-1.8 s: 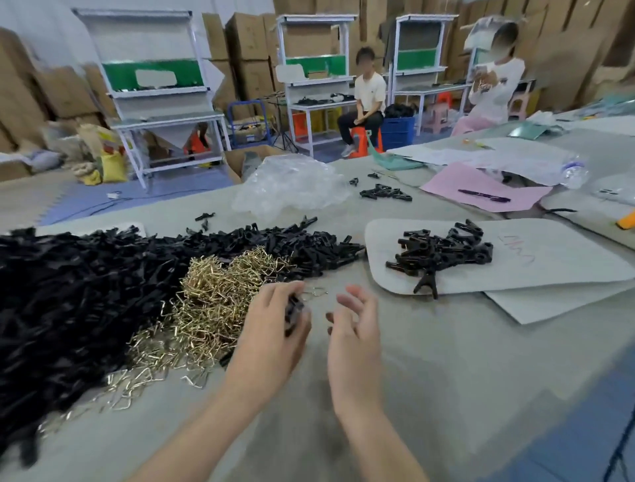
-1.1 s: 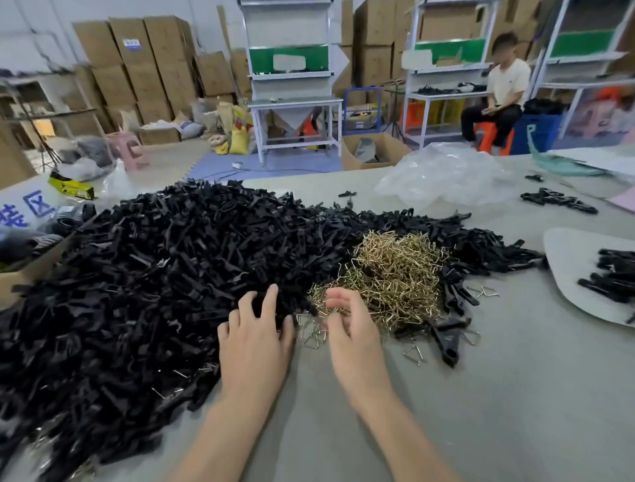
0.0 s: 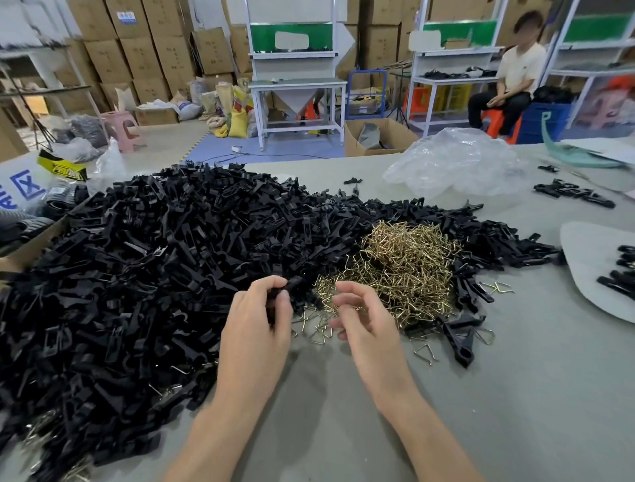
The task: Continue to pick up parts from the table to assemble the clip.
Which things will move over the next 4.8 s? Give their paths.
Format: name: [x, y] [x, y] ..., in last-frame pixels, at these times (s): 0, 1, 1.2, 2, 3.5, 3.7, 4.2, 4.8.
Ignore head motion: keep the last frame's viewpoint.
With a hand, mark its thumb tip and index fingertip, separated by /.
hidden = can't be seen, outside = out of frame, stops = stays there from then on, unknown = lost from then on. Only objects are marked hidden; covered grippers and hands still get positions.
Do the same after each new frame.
black plastic clip half: [277, 294] [354, 287] [355, 296] [339, 301] [334, 299] [335, 299] [334, 314] [367, 297]
black plastic clip half: [272, 310] [320, 309] [327, 310] [304, 310] [326, 300] [327, 299] [326, 311] [360, 294]
left hand: [285, 293]/[286, 283] [303, 296]/[314, 300] [310, 300]/[320, 303] [297, 293]/[322, 301] [327, 314]/[330, 294] [326, 315]/[330, 299] [317, 321]/[338, 302] [332, 332]/[315, 326]
right hand: [341, 305]/[331, 286] [349, 296]/[354, 281] [344, 304]/[352, 291] [334, 313]/[333, 291] [336, 311]/[336, 290] [335, 312]/[335, 291] [339, 309]/[334, 289] [372, 293]/[363, 287]

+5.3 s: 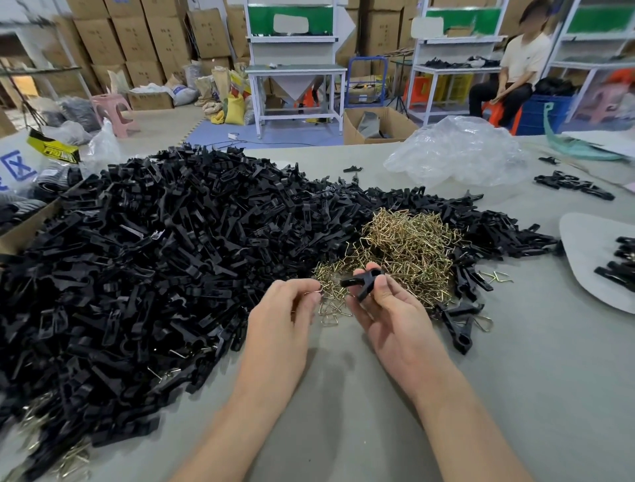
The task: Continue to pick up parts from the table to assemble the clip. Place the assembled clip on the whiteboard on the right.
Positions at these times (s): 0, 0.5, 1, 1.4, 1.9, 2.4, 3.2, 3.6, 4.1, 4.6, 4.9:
black plastic clip half: [365, 284] [351, 290] [355, 290] [373, 305] [372, 308] [366, 300] [336, 293] [380, 291] [613, 274] [614, 268] [614, 268]
black plastic clip half: [357, 279] [340, 285] [344, 285] [363, 307] [367, 308] [358, 296] [333, 292] [393, 288] hidden hidden hidden
brass wire spring: [319, 294] [342, 311] [350, 311] [370, 325] hidden hidden hidden hidden hidden hidden hidden
left hand: [312, 292]/[320, 290] [342, 300]/[347, 312] [347, 307]/[354, 306] [368, 317]/[362, 305] [361, 325]/[360, 307] [359, 308]/[361, 303] [353, 308]/[343, 292] [408, 313]/[395, 290] outside/[601, 219] [415, 307]/[426, 287] [292, 320]/[282, 290]
right hand: [375, 280]/[362, 268] [357, 282]/[338, 268] [361, 282]/[341, 264] [366, 283]/[363, 286] [362, 289]/[358, 293] [369, 277]/[356, 274] [346, 286]/[339, 267] [398, 288]/[399, 262] outside [480, 289]/[491, 257] [353, 291]/[347, 261]

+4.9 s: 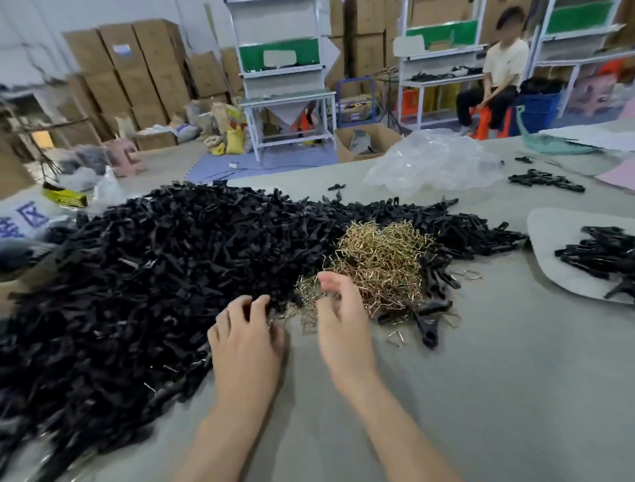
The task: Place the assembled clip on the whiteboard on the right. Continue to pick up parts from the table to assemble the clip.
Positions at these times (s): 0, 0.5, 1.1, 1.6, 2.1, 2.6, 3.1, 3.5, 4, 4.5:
black plastic clip half: hidden hidden [292, 295] [296, 308] [320, 299] [307, 297] [307, 295] [305, 297] [308, 305] [340, 286]
black plastic clip half: hidden hidden hidden [274, 293] [294, 299] [290, 301] [290, 296] [294, 297] [302, 302] [335, 280]
left hand: [273, 332]/[262, 305] [259, 317]/[256, 304] [282, 296]/[287, 284] [253, 291]/[266, 285] [288, 295]/[295, 286] [289, 303]/[284, 274] [290, 300]/[292, 278] [293, 302]/[296, 288] [292, 307]/[301, 299] [320, 319]/[308, 288]
right hand: [321, 299]/[312, 273] [326, 301]/[310, 287] [294, 306]/[292, 288] [310, 296]/[300, 291] [322, 285]/[322, 277] [304, 305]/[303, 278] [305, 307]/[305, 280] [303, 309]/[302, 281] [308, 302]/[307, 285] [342, 280]/[338, 273]

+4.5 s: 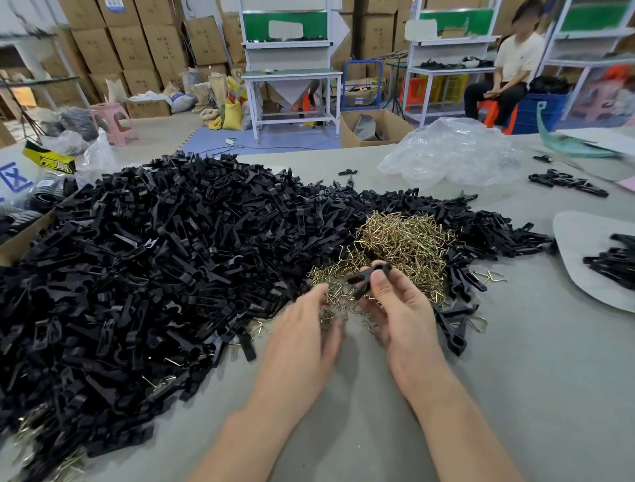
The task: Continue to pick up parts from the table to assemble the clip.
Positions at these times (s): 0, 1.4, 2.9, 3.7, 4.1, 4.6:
black plastic clip half: [367, 282] [343, 298] [344, 288] [348, 294] [365, 309] [354, 311]
black plastic clip half: [362, 275] [333, 296] [337, 282] [340, 294] [358, 309] [349, 309]
brass wire spring: hidden [313, 288] [335, 301] [345, 305] [363, 326] hidden
left hand: [342, 316]/[329, 282] [307, 281]/[310, 273] [333, 299]/[336, 302] [351, 306]/[334, 325] [358, 348]/[349, 326] [344, 322]/[341, 300]
right hand: [372, 277]/[365, 268] [347, 287]/[325, 284] [355, 284]/[340, 271] [358, 281]/[334, 269] [356, 284]/[352, 294] [352, 286]/[345, 292]

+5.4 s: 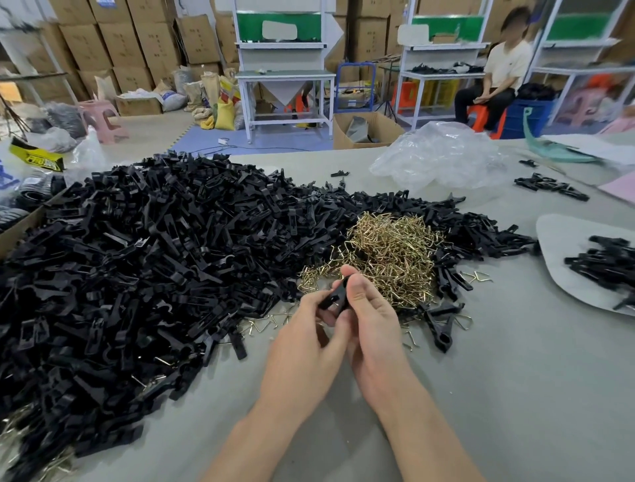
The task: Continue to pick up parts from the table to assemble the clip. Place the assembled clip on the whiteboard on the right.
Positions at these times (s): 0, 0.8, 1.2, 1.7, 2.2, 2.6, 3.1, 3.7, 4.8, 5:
black plastic clip half: [339, 296] outside outside hidden hidden hidden hidden hidden hidden hidden
black plastic clip half: hidden hidden hidden hidden hidden hidden [322, 299] [329, 280] [325, 299] [328, 294]
black plastic clip half: hidden hidden hidden hidden hidden hidden [296, 301] [302, 296] [302, 281] [311, 284]
left hand: [352, 316]/[340, 291] outside/[593, 187] [441, 301]/[433, 274] [287, 310]/[270, 287] [287, 298]/[281, 298] [280, 279]/[284, 270] [313, 293]/[323, 283] [288, 286]/[291, 262] [300, 291]/[307, 261] [308, 298]/[316, 268]
right hand: [347, 280]/[334, 271] outside [521, 277]/[529, 248] [342, 299]/[335, 272] [341, 296]/[331, 278] [323, 301]/[315, 278] [314, 304]/[304, 282] [341, 285]/[332, 270] [335, 311]/[315, 285] [319, 307]/[315, 284]

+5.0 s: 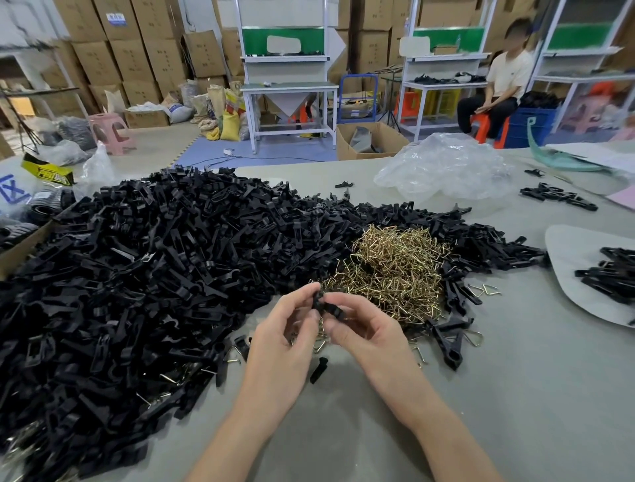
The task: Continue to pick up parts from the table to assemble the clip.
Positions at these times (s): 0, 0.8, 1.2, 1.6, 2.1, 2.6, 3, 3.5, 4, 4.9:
black plastic clip half: [334, 311] [337, 320] [338, 321] [364, 301] [379, 302] [362, 307] [356, 311] [365, 303] [358, 310] [364, 326]
black plastic clip half: [317, 301] [329, 306] [332, 315] [357, 295] [370, 300] [351, 307] [345, 310] [353, 301] [347, 307] [355, 327]
brass wire spring: hidden hidden hidden hidden [315, 335] [312, 306] [328, 316] [349, 326] [349, 321] hidden
left hand: [314, 314]/[322, 284] [325, 315]/[331, 300] [328, 320]/[335, 305] [345, 341]/[338, 313] [312, 332]/[317, 318] [310, 310]/[317, 301] [324, 315]/[329, 314] [347, 321]/[353, 332] [348, 327]/[359, 327] [358, 340]/[358, 310]
right hand: [325, 325]/[321, 300] [343, 310]/[331, 298] [340, 309]/[330, 294] [372, 292]/[361, 284] [388, 290]/[369, 278] [369, 293]/[347, 286] [364, 295]/[341, 286] [375, 288]/[352, 279] [365, 293]/[342, 285] [356, 307]/[344, 312]

